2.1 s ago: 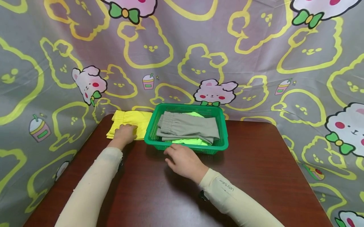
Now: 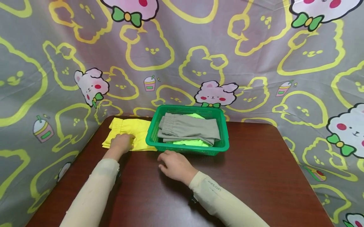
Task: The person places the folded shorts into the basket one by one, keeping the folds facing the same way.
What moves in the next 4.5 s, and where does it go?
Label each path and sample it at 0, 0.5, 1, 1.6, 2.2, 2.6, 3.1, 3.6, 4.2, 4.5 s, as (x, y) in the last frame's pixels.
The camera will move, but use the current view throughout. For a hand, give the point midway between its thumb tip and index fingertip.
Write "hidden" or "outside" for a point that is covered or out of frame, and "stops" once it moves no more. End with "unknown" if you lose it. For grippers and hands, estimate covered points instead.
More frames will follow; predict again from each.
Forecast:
folded yellow shorts: (131, 134) (130, 136) (128, 139) (127, 143) (126, 146) (126, 148) (124, 150) (124, 153) (123, 157) (123, 158)
left hand: (133, 142) (132, 145) (130, 148) (128, 152) (126, 156) (125, 158) (124, 162) (122, 165) (122, 168) (122, 169)
right hand: (158, 164) (156, 164) (151, 164) (147, 163) (143, 159) (143, 163) (144, 167) (142, 172) (141, 175) (141, 177)

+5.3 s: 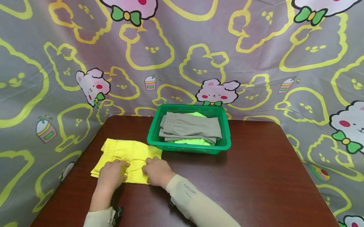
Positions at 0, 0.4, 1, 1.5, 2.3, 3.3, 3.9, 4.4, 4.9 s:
folded yellow shorts: (128, 160) (131, 163) (134, 164) (139, 165) (148, 167) (157, 168) (163, 170) (167, 170) (171, 171)
left hand: (127, 172) (131, 174) (135, 176) (140, 177) (149, 180) (159, 182) (166, 183) (170, 184) (174, 185)
right hand: (147, 179) (151, 181) (155, 182) (161, 184) (171, 184) (182, 186) (189, 187) (193, 188) (196, 189)

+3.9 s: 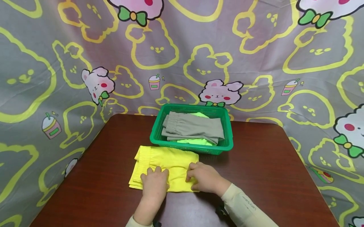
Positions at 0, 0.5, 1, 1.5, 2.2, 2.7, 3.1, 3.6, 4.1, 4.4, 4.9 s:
folded yellow shorts: (165, 168) (169, 169) (173, 170) (176, 170) (183, 172) (185, 173) stops
left hand: (167, 182) (172, 183) (176, 184) (178, 185) (185, 187) (183, 184) (177, 170) (162, 157) (162, 158) (160, 159) (160, 161)
right hand: (191, 186) (195, 187) (198, 188) (201, 189) (209, 192) (211, 192) (208, 188) (208, 176) (216, 167) (217, 168) (216, 173)

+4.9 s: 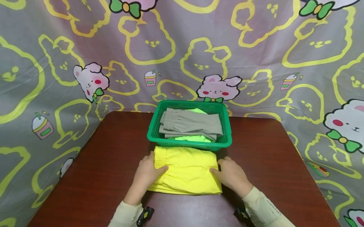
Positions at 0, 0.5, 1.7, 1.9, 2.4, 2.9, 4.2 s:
folded yellow shorts: (184, 170) (185, 170) (186, 172) (185, 171) (184, 171) (184, 170) (188, 152)
left hand: (158, 159) (158, 159) (158, 162) (158, 161) (155, 159) (154, 158) (154, 143)
right hand: (215, 171) (213, 168) (211, 168) (211, 169) (210, 170) (210, 170) (218, 149)

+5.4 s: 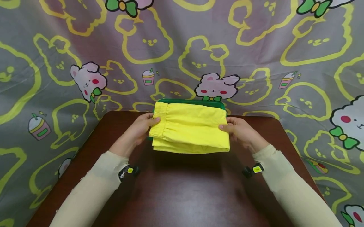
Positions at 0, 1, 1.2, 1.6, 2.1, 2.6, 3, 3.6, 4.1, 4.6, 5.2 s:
folded yellow shorts: (189, 127) (190, 117) (189, 115) (190, 113) (190, 113) (190, 115) (189, 117) stops
left hand: (159, 117) (163, 106) (163, 104) (164, 102) (164, 102) (162, 105) (164, 110) (163, 112) stops
right hand: (219, 125) (217, 114) (216, 114) (217, 111) (216, 110) (215, 112) (214, 114) (216, 114) (217, 114) (217, 115) (215, 116)

